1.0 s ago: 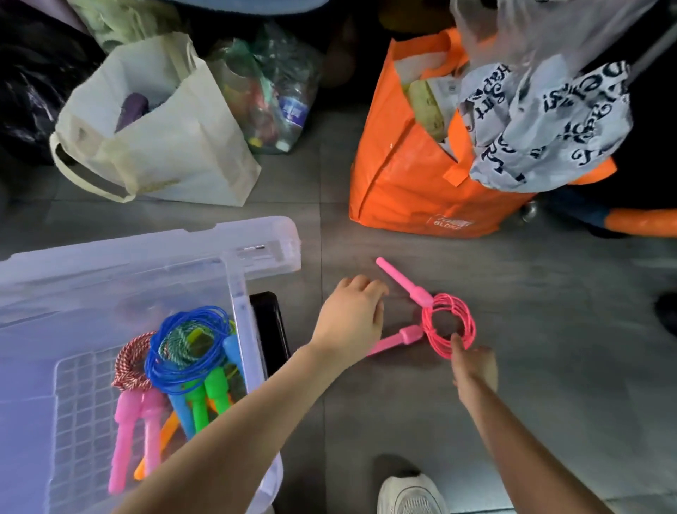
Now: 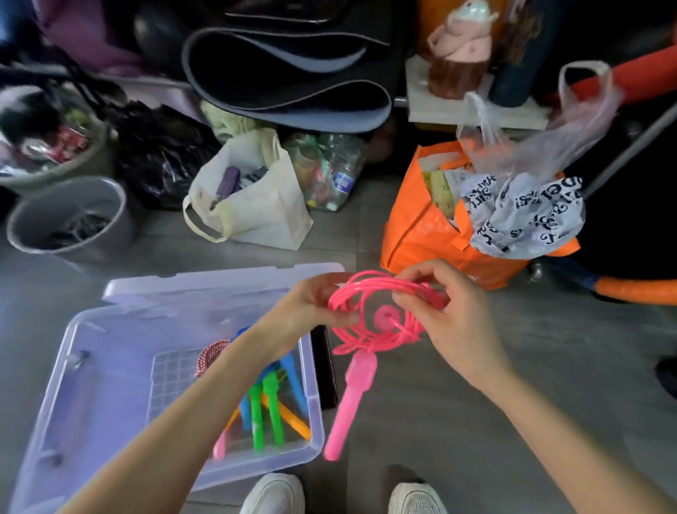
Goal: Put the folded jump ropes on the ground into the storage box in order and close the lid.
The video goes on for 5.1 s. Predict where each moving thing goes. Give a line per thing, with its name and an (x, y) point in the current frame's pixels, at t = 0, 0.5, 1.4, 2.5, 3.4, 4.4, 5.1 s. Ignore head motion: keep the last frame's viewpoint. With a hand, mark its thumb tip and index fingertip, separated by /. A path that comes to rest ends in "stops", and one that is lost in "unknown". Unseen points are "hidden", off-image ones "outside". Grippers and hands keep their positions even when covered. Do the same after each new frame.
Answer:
pink jump rope: (372, 331) (139, 357) (139, 372) (129, 402) stops
translucent storage box lid with black handle: (224, 284) (224, 284) (224, 284) (224, 284) (193, 280) (184, 380) (239, 353)
left hand: (357, 330)/(361, 288) (181, 335)/(173, 322) (143, 398)/(168, 387) (141, 330)/(146, 334) (60, 283)/(41, 290) (43, 479)/(17, 457) (98, 391)/(78, 404)
right hand: (391, 296)/(398, 284) (213, 312)/(216, 270) (216, 334)/(219, 324) (233, 288)/(233, 274) (314, 268)/(321, 271) (305, 432)/(322, 404) (344, 360)/(382, 340)

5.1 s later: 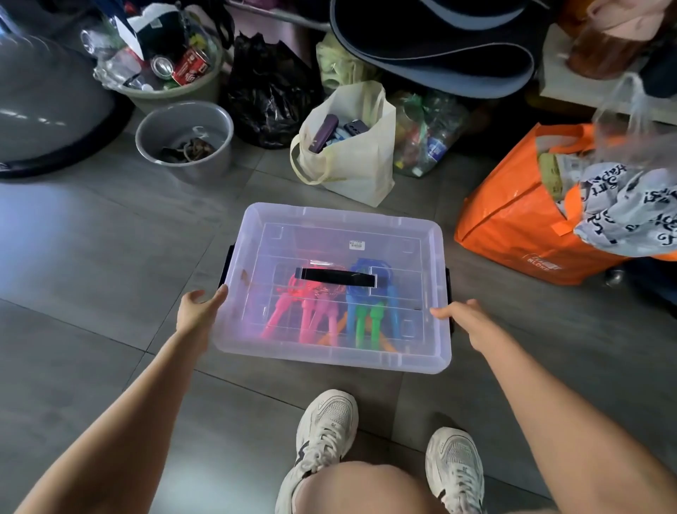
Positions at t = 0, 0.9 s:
left hand: (229, 285)/(206, 293) (232, 286)/(222, 288)
right hand: (430, 310)/(462, 303) (432, 310)/(444, 314)

